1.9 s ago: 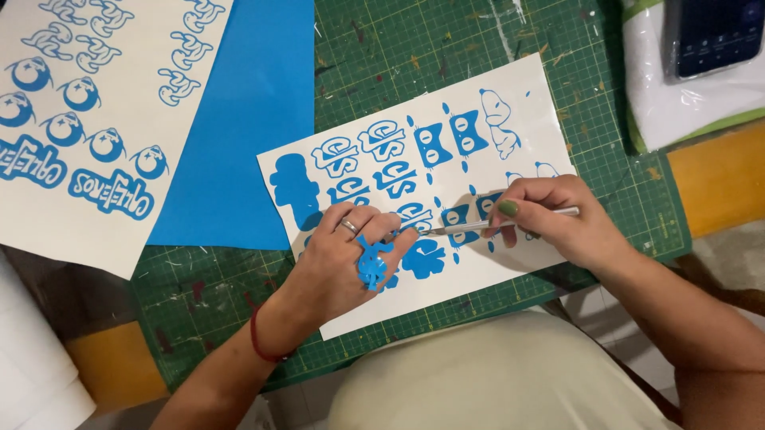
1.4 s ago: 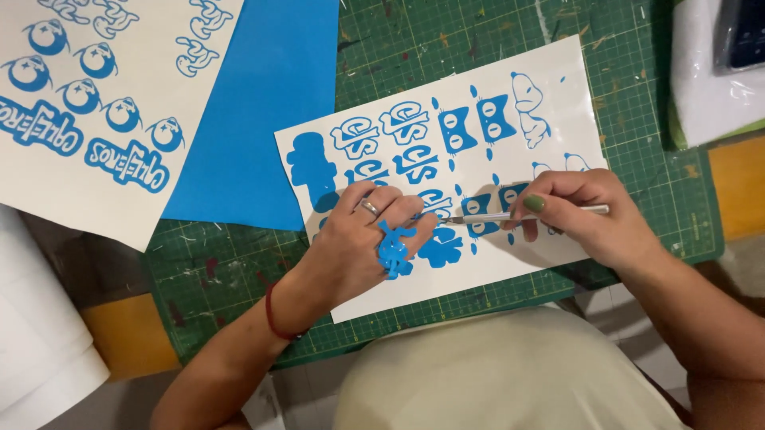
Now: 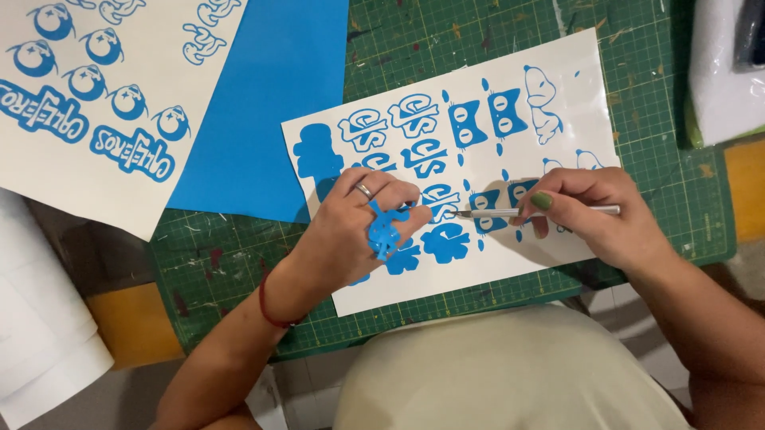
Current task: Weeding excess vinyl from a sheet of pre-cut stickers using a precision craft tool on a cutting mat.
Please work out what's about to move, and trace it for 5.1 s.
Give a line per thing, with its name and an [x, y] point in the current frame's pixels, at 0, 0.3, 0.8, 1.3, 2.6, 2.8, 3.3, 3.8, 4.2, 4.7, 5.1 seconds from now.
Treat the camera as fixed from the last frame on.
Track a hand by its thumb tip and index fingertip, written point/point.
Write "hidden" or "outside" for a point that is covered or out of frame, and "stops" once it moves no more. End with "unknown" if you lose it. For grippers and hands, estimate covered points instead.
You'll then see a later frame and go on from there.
clump of blue vinyl scraps: [384, 233] [375, 222] [354, 207] [311, 196] [369, 219] [373, 222] [409, 242] [405, 240] [411, 241] [384, 231] [381, 229]
small peeled blue vinyl strips: [406, 207] [402, 199] [414, 205] [379, 206] [411, 237] hidden hidden hidden hidden hidden hidden
left hand: [417, 220]/[425, 212] [420, 213]/[418, 212] [419, 205]/[422, 197] [385, 218]/[391, 198] [434, 238]/[432, 230] [425, 233]/[444, 218] [450, 236]/[444, 226] [447, 231]/[446, 222] [445, 238]/[444, 231] [429, 237]/[431, 235] [422, 249]/[425, 245]
right hand: [536, 198]/[520, 215] [538, 198]/[520, 215] [538, 199]/[520, 214] [550, 185]/[540, 216] [539, 192]/[530, 218] [537, 192]/[529, 218] [537, 196]/[528, 221] [539, 197]/[527, 221] [545, 195]/[536, 220] [541, 196]/[537, 226] [541, 198]/[534, 226]

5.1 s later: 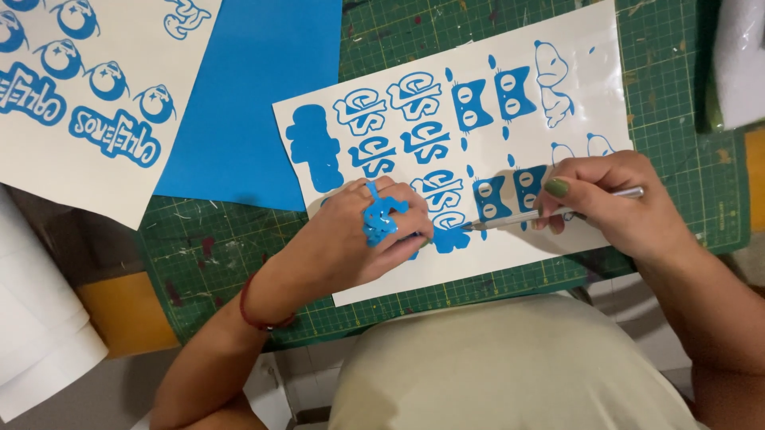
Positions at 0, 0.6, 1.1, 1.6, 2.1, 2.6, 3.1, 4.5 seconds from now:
clump of blue vinyl scraps: [380, 219] [361, 214] [381, 230] [400, 236] [413, 237] [419, 241] [418, 242] [394, 237]
left hand: [423, 239]/[425, 235] [424, 257]/[417, 238] [426, 247]/[446, 235] [437, 243]/[459, 215] [447, 243]/[458, 222] [456, 234]/[452, 230] [456, 229]/[446, 230] [439, 243]/[428, 244]
right hand: [550, 185]/[540, 215] [559, 171]/[556, 210] [557, 173]/[554, 210] [548, 182]/[540, 214] stops

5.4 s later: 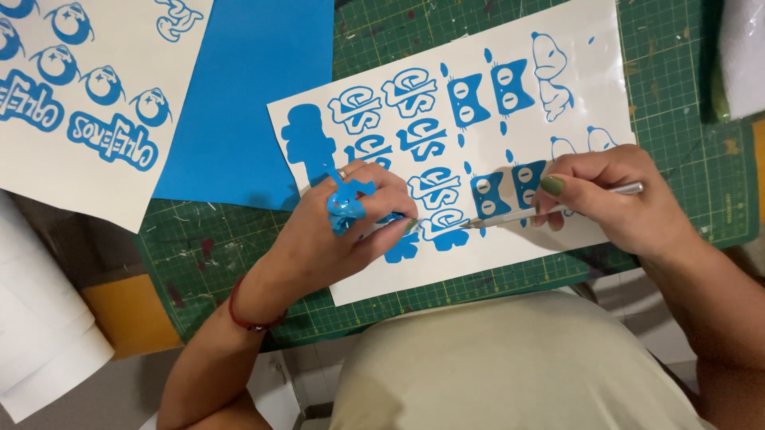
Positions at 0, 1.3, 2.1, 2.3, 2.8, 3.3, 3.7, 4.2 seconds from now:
silver craft knife: [551, 207] [555, 210] [556, 213] [557, 212] [560, 208] [517, 208] [489, 188] [501, 161]
clump of blue vinyl scraps: [345, 205] [389, 244] [404, 275] [395, 271] [335, 231] [251, 202] [224, 196] [237, 199]
small peeled blue vinyl strips: [392, 219] [422, 261] [419, 243] [418, 238] [415, 224] [322, 201] [301, 209] [345, 173]
left hand: [409, 221]/[412, 220] [437, 270]/[438, 256] [442, 276]/[435, 262] [440, 271]/[422, 262] [414, 239]/[413, 229] [338, 206]/[339, 196] [307, 205]/[308, 204] [315, 213]/[324, 165]
right hand: [547, 183]/[539, 210] [545, 185]/[543, 216] [549, 187]/[546, 219] [550, 185]/[544, 218] [553, 180]/[549, 214] [529, 194]/[514, 209] [502, 159]/[494, 186] [481, 199]/[462, 184]

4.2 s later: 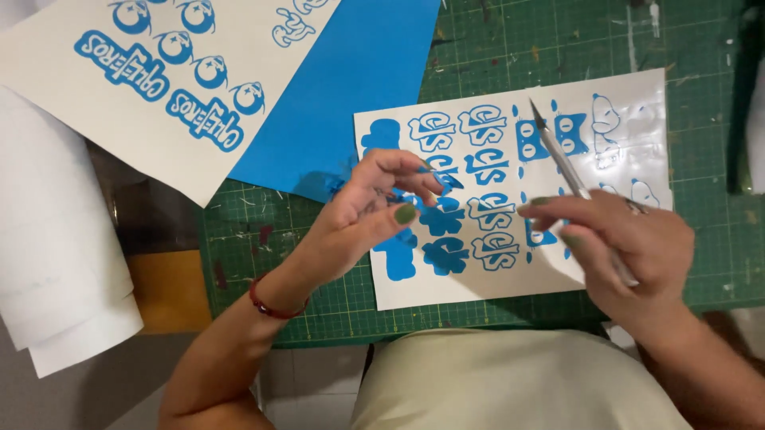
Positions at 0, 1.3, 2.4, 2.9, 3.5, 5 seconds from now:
silver craft knife: [581, 191] [522, 160] [503, 168] [518, 117] [514, 173] [456, 225]
clump of blue vinyl scraps: [341, 188] [344, 187] [368, 205] [370, 204] [354, 193] [365, 292]
small peeled blue vinyl strips: [442, 180] [466, 181] [466, 191] [476, 177] [458, 169] hidden
left hand: [410, 211]/[421, 171] [405, 229]/[431, 172] [433, 250]/[461, 190] [428, 252]/[461, 194] [426, 229]/[436, 151] [469, 283]/[419, 247]
right hand: [559, 221]/[538, 208] [495, 192]/[492, 190] [473, 197]/[479, 192] [475, 192]/[498, 151] [486, 204]/[495, 201] [459, 254]/[446, 264]

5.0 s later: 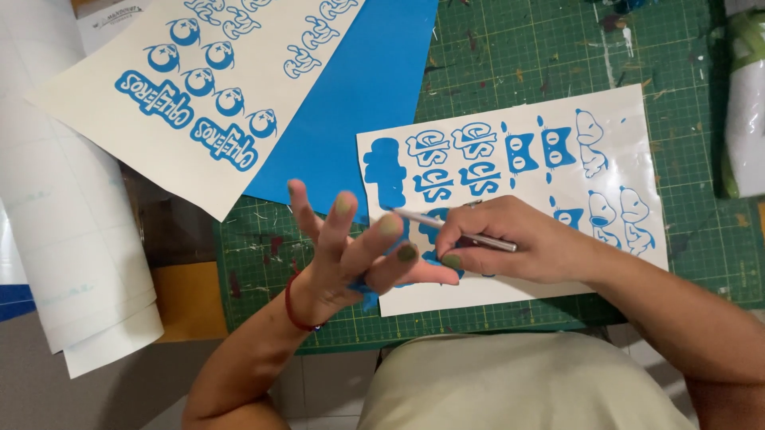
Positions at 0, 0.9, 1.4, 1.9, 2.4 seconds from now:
silver craft knife: [449, 228] [453, 222] [441, 233] [440, 205] [455, 169]
clump of blue vinyl scraps: [367, 293] [415, 248] [428, 256] [434, 257] [431, 268]
left hand: [467, 286]/[413, 246] [467, 251]/[477, 205] [466, 282]/[472, 223] [463, 257]/[456, 241] [460, 260]/[471, 237]
right hand: [452, 255]/[441, 265] [452, 250]/[431, 230] [444, 279]/[435, 269] [428, 263]/[433, 236] [429, 275]/[446, 202]

